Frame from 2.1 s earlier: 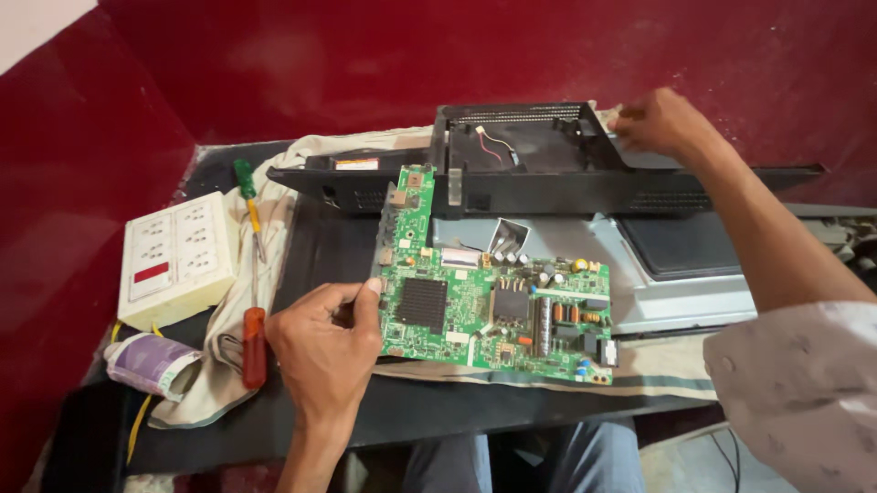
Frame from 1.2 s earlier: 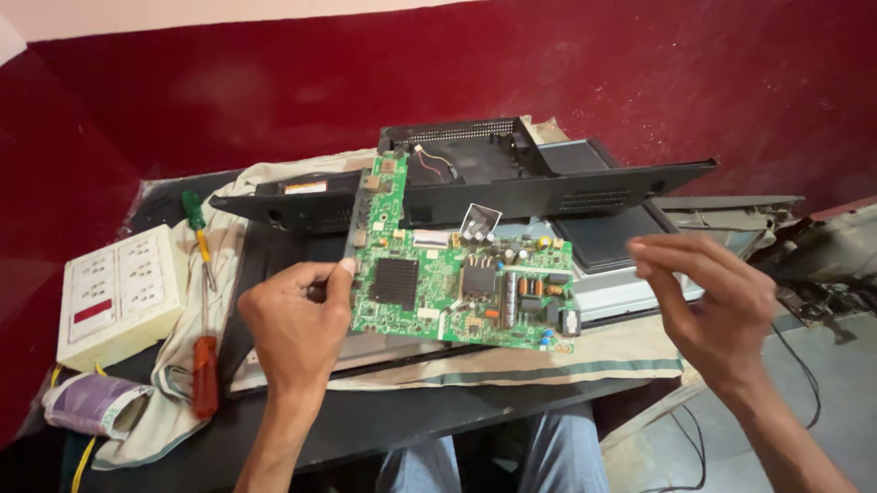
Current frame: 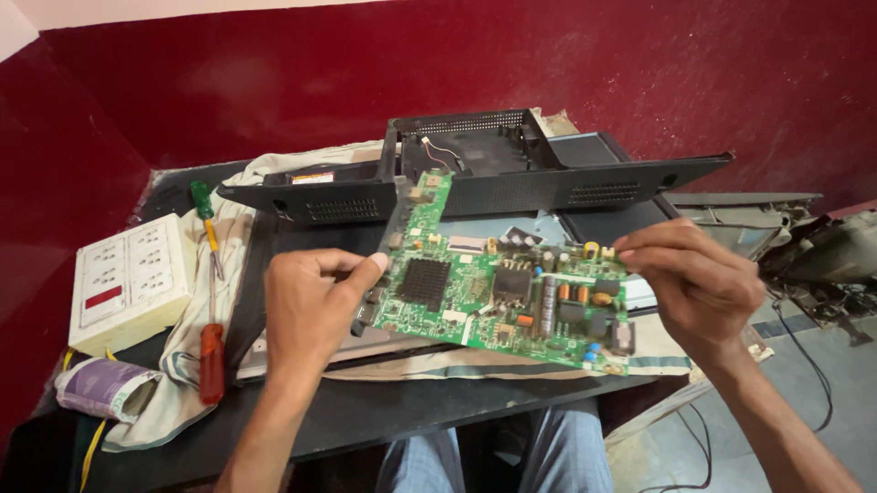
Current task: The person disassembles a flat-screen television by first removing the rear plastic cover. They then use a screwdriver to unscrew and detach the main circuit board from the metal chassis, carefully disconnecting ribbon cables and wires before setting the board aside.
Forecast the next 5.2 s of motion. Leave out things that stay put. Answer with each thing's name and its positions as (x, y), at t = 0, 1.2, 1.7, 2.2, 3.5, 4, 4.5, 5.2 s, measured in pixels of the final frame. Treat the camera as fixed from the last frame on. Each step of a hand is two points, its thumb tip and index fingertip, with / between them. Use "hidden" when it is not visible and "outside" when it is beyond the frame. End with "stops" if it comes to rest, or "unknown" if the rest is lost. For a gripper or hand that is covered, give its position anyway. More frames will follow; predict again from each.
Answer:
green L-shaped circuit board: (486, 292) (536, 323) (544, 300) (491, 292) (464, 259) (460, 246) stops
left hand: (380, 258)/(370, 260) outside/(555, 476) (612, 460)/(575, 385) (435, 424)/(408, 343) (371, 328)/(369, 277) (349, 354)/(339, 332) (361, 352)/(353, 334) (369, 352)/(365, 328)
right hand: (630, 251)/(627, 253) (576, 214)/(561, 211) (645, 201)/(637, 188) (610, 307)/(623, 280) (559, 309)/(581, 281) (574, 332)/(577, 322) (561, 338)/(554, 324) (567, 339)/(566, 328)

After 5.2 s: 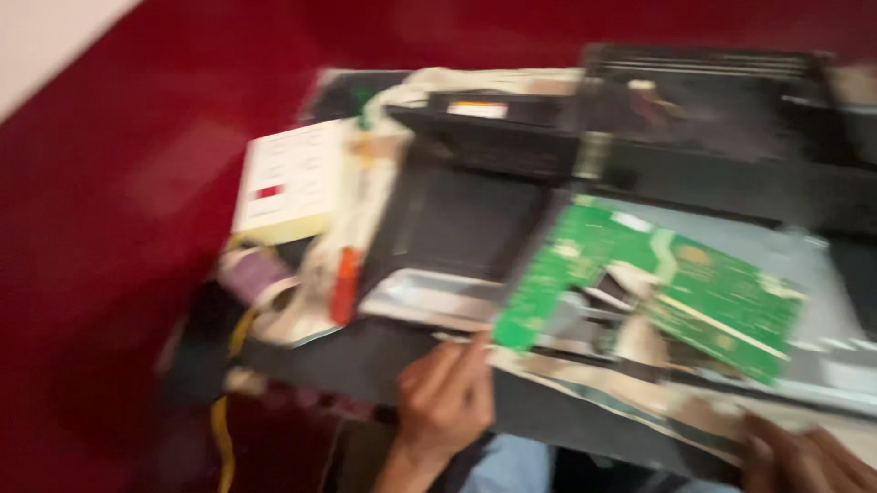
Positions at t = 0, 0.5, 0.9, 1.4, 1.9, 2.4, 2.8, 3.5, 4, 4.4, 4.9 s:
green L-shaped circuit board: (644, 260) (644, 260) (644, 260) (644, 260) (644, 260) (644, 260) (644, 260) (643, 266) (641, 268) (663, 266) (684, 229)
red-handled screwdriver: (351, 246) (350, 244) (336, 251) (517, 357) outside outside outside stops
left hand: (482, 354)/(485, 329) (355, 312)/(340, 285) (330, 321)/(320, 308) (539, 410)/(529, 367) (533, 414)/(505, 343) (507, 367)/(506, 299) (500, 308)/(493, 244) (531, 241)/(527, 234) (530, 248)/(532, 235) (526, 268)/(531, 240) (503, 214)/(494, 193)
right hand: (749, 421)/(754, 409) (757, 421)/(756, 409) (759, 440)/(755, 426) outside/(689, 473) outside outside outside (853, 401)/(860, 385) (778, 401)/(776, 384) (827, 412)/(823, 393) outside

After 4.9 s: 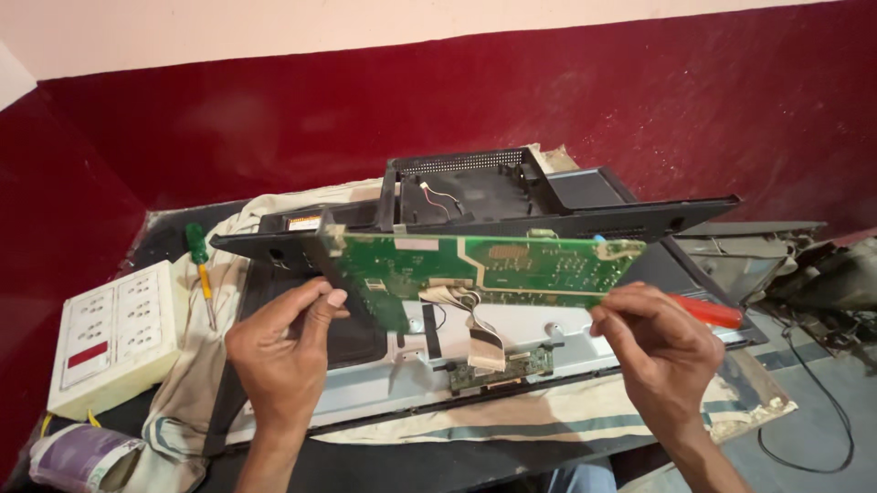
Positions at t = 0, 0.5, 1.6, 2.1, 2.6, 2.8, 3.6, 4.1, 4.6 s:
green L-shaped circuit board: (459, 271) (478, 377) (476, 350) (487, 354) stops
left hand: (341, 294)/(330, 280) (354, 344)/(344, 339) (377, 346)/(369, 342) (388, 349)/(382, 348) stops
right hand: (605, 312)/(605, 305) (620, 326)/(620, 330) (593, 308)/(585, 312) (602, 306)/(592, 310) (601, 308)/(592, 312) (602, 310)/(593, 312) (605, 309)/(598, 313) stops

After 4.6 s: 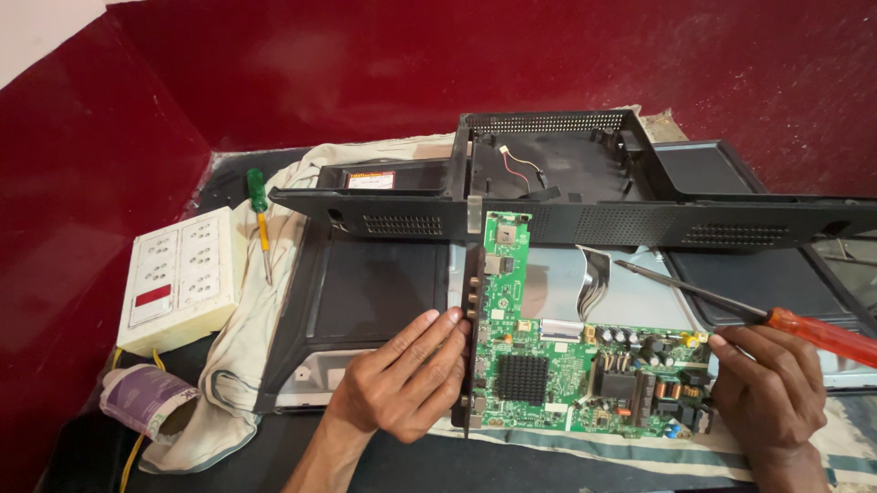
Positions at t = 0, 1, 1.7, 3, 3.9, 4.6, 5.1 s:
green L-shaped circuit board: (571, 377) (603, 289) (589, 184) (619, 349) (504, 370) (495, 359) (516, 328)
left hand: (460, 359)/(453, 354) (470, 280)/(466, 250) (460, 254)/(469, 251) (633, 446)/(659, 442) (392, 426)/(415, 416) (372, 409)/(389, 410) (390, 377)/(404, 390)
right hand: (729, 339)/(720, 343) (784, 294)/(817, 291) (847, 254)/(868, 244) (700, 175)/(690, 137) (687, 393)/(686, 361) (735, 417)/(724, 386) outside

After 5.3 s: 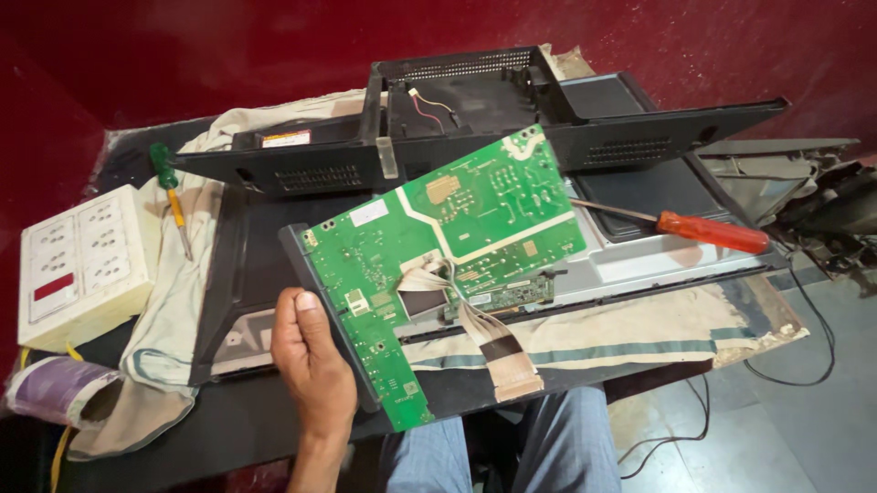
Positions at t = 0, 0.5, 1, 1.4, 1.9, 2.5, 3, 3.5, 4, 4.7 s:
green L-shaped circuit board: (418, 244) (419, 246) (428, 241) (438, 236) (469, 151) (466, 139) (495, 160) (470, 169) (476, 193) (486, 187)
left hand: (308, 297)/(327, 318) (314, 293)/(339, 305) (320, 284)/(349, 296) (326, 277)/(353, 289) (354, 181)/(354, 214) (360, 162)/(354, 160) (385, 189)/(369, 152) (382, 190)/(365, 178) (395, 210)/(374, 213) (404, 227)/(380, 210)
right hand: (623, 458)/(567, 464) (608, 281)/(601, 292) (610, 234)/(615, 210) (598, 238)/(604, 236) (626, 171)/(625, 172) (610, 158)/(612, 168) (646, 138)/(650, 148) (590, 133)/(588, 134) (585, 143)/(581, 141) (596, 144)/(593, 144)

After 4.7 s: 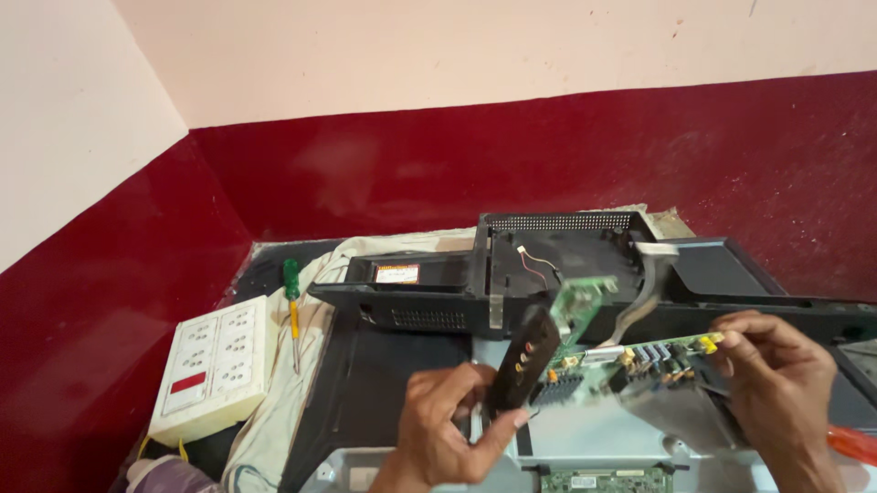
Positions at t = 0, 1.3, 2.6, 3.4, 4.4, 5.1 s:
green L-shaped circuit board: (603, 374) (592, 356) outside outside outside (605, 447)
left hand: (519, 415)/(495, 391) (485, 408)/(485, 412) outside outside outside (540, 471)/(497, 457)
right hand: (725, 337)/(722, 336) (773, 348)/(770, 358) (798, 409)/(788, 406) outside (745, 432)/(740, 433) (692, 366)/(684, 368)

